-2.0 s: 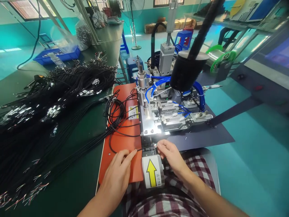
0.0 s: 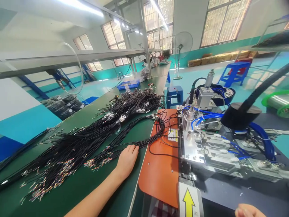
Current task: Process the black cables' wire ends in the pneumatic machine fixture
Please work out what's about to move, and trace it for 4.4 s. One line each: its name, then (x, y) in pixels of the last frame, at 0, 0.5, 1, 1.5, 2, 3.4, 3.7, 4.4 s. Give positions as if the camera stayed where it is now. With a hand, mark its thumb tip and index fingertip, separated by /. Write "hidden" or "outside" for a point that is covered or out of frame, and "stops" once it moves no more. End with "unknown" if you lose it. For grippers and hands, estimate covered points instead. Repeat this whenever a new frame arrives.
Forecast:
black cable with stripped wire ends: (144, 145) (159, 150) (169, 159) (160, 164) (150, 168) (158, 159) stops
left hand: (136, 151)/(139, 150) (155, 173)/(157, 174) (159, 176)/(162, 169) (161, 152)/(157, 141) (145, 166)/(154, 165) (208, 188)/(204, 191) (208, 197)/(202, 199) (202, 185)/(199, 190)

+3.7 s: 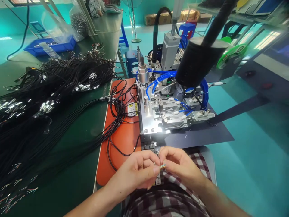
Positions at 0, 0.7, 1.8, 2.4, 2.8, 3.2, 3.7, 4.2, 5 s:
left hand: (164, 167)/(160, 169) (159, 158)/(157, 161) (154, 153)/(154, 158) (156, 153)/(154, 158) (155, 155)/(154, 157) (155, 156)/(154, 160) (157, 156)/(155, 160) (157, 156)/(155, 161) (161, 161)/(157, 166)
right hand: (161, 160)/(162, 165) (160, 152)/(163, 160) (155, 159)/(157, 170) (161, 152)/(161, 156) (155, 154)/(159, 161) (157, 154)/(159, 162) (154, 156)/(159, 162) (155, 158)/(160, 163) (160, 160)/(162, 165)

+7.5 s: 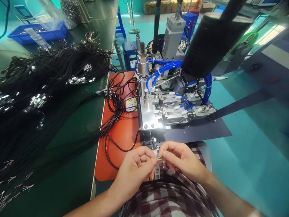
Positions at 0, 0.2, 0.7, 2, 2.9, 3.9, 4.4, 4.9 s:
black cable with stripped wire ends: (106, 149) (104, 149) (104, 149) (98, 149) stops
left hand: (160, 155)/(156, 162) (159, 153)/(156, 161) (155, 150)/(153, 158) (154, 155)/(156, 161) (149, 146)/(157, 141) (150, 146)/(155, 141) stops
right hand: (160, 153)/(160, 159) (155, 154)/(158, 158) (155, 151)/(158, 158) (156, 150)/(158, 158) (159, 138)/(161, 143) stops

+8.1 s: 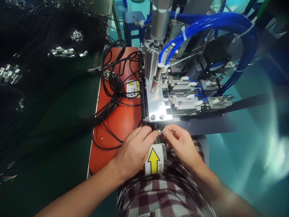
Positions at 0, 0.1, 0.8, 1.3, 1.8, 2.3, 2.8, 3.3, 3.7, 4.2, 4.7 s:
left hand: (152, 138)/(158, 134) (152, 139)/(158, 134) (152, 139)/(158, 133) (152, 139)/(157, 135) (150, 139)/(156, 136) (149, 139)/(154, 135) (144, 143)/(153, 134) stops

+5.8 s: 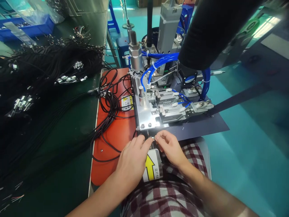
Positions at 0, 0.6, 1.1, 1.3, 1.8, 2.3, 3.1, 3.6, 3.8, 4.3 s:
left hand: (142, 150)/(152, 141) (137, 153)/(148, 141) (129, 161)/(128, 145) (129, 162)/(128, 145) (125, 158)/(129, 142) (119, 160)/(129, 145) (131, 156)/(131, 140) (124, 150)/(128, 138) (122, 169)/(130, 148) (125, 166)/(126, 150)
right hand: (155, 135)/(158, 142) (153, 135)/(157, 142) (154, 135)/(156, 141) (166, 132)/(160, 137) (173, 141)/(168, 145) (172, 144)/(168, 148) (180, 144)/(178, 146) unknown

